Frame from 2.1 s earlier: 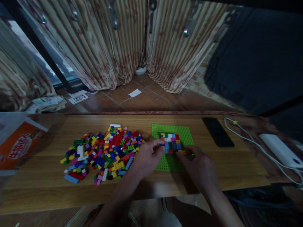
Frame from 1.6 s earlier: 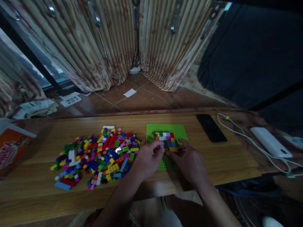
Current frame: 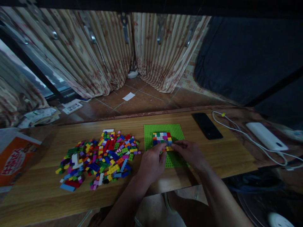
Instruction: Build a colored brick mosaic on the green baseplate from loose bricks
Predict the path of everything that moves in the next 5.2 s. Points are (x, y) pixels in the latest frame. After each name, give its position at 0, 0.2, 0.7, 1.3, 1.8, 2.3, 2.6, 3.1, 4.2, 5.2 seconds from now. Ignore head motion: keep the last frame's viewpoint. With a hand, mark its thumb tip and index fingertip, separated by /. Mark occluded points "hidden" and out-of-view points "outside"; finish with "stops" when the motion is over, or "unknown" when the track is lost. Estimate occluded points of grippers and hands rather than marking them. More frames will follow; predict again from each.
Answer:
left hand: (165, 152)/(168, 146) (162, 149)/(165, 145) (153, 145)/(155, 140) (138, 136)/(139, 133) (118, 131)/(119, 128) (107, 131)/(109, 128) (103, 131)/(105, 129) (98, 133)/(101, 130) (99, 132)/(102, 130) (109, 135)/(111, 132)
right hand: (173, 144)/(173, 145) (173, 141)/(174, 143) (169, 143)/(174, 142) (168, 161)/(176, 140) (168, 152)/(177, 136) (140, 154)/(136, 151) (135, 156)/(130, 152) (137, 148)/(132, 145) (138, 145)/(132, 147) (128, 143)/(129, 143)

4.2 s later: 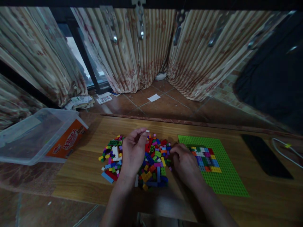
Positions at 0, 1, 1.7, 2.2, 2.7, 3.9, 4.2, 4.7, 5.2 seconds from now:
dark blue square brick: hidden hidden hidden hidden hidden (189, 152) (198, 154) (204, 157) (206, 158)
left hand: (149, 132)/(149, 130) (156, 137)/(156, 134) (164, 142)/(165, 139) (144, 132)/(145, 130) (142, 132)/(143, 130) (192, 159)/(195, 146) (201, 160)/(206, 148) (208, 165)/(213, 153) (209, 164)/(214, 153)
right hand: (176, 153)/(169, 154) (173, 150)/(170, 150) (175, 154)/(173, 153) (166, 160)/(163, 157) (149, 161)/(148, 154) (198, 149)/(192, 144) (228, 152)/(219, 148) (241, 154)/(235, 152) (239, 155)/(234, 154)

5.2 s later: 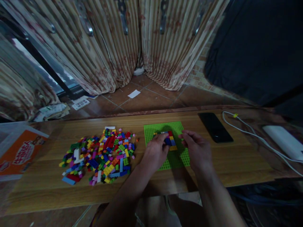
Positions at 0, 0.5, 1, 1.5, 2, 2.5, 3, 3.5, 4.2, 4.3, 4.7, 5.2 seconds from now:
green baseplate with brick mosaic: (166, 144) (166, 144) (166, 144) (166, 144) (166, 144) (166, 144) (167, 145) (166, 142) (164, 139) (163, 139) (161, 142) (157, 142)
dark blue square brick: (168, 141) (169, 141) (168, 143) (162, 138) stops
left hand: (166, 146)/(170, 135) (166, 144)/(171, 137) (163, 142)/(167, 134) (146, 131)/(147, 129) (142, 131)/(144, 129) (141, 132)/(143, 129) (133, 130)/(134, 128) (118, 127)/(119, 124) (120, 130)/(121, 127) (120, 130)/(121, 128) (117, 129)/(118, 126) (101, 128)/(101, 125)
right hand: (182, 132)/(182, 133) (178, 137)/(177, 135) (174, 138)/(175, 136) (172, 140)/(174, 136) (172, 139)/(173, 137) (172, 140)/(172, 136) (168, 141)/(172, 133) (167, 141)/(167, 130) (169, 139)/(158, 127) (168, 140)/(157, 127) (167, 142)/(155, 129) (155, 144)/(147, 136)

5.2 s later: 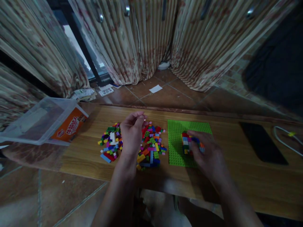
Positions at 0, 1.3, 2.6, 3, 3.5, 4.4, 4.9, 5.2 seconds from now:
small blue brick: hidden hidden (163, 133) (163, 131) (205, 125) (190, 140) (193, 142) (191, 142)
orange brick: hidden hidden (159, 133) (160, 135) (162, 132) (168, 136) stops
left hand: (146, 116)/(145, 114) (129, 116)/(128, 113) (161, 136)/(166, 134) (163, 137)/(164, 128) (163, 135)/(165, 127) (167, 138)/(172, 133) stops
right hand: (192, 144)/(185, 133) (161, 139)/(155, 135) (163, 135)/(162, 131) (162, 137)/(161, 136) (203, 129)/(203, 125) (190, 142)/(188, 141) (194, 141)/(192, 142) (192, 141)/(191, 144)

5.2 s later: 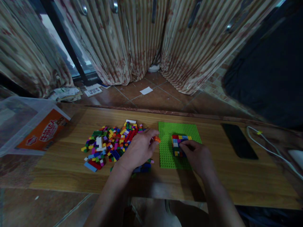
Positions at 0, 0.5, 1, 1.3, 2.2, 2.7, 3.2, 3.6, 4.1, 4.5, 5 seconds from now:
orange brick: (157, 139) (157, 139) (161, 135) (167, 138) (159, 132) (160, 136) (158, 133) (150, 131) (150, 135) (162, 143) (138, 125)
small light blue brick: hidden hidden (163, 139) (171, 140) (207, 136) (198, 140) (189, 144) (168, 147) hidden hidden hidden
left hand: (156, 142)/(161, 137) (157, 142)/(162, 138) (162, 139)/(165, 135) (169, 143)/(171, 141) (162, 135)/(161, 134) (162, 139)/(162, 139) (160, 137)/(160, 137) (154, 135)/(152, 133) (151, 139)/(154, 136) (162, 146)/(164, 144) (143, 127)/(141, 126)
right hand: (181, 143)/(180, 146) (180, 143)/(179, 147) (177, 142)/(176, 140) (168, 144)/(167, 142) (207, 139)/(205, 134) (196, 143)/(197, 138) (188, 147)/(188, 143) (169, 150)/(167, 146) (156, 153)/(149, 147) (164, 148)/(161, 141) (167, 149)/(162, 147)

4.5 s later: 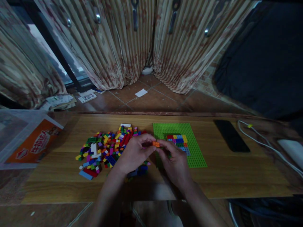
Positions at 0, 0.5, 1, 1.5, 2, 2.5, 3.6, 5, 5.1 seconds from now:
orange brick: (156, 144) (131, 129) (124, 128) (103, 126) (94, 126) (95, 126) (96, 124) (97, 127) (95, 127)
left hand: (156, 147)/(158, 145) (136, 131)/(134, 130) (125, 130)/(124, 127) (103, 127)/(104, 123) (94, 128)/(96, 124) stops
right hand: (158, 149)/(155, 142) (161, 150)/(156, 148) (146, 159)/(139, 155) (137, 155)/(132, 153) (127, 154)/(121, 149) (127, 150)/(121, 148) (123, 158)/(119, 153) (127, 150)/(123, 147) (126, 150)/(121, 146)

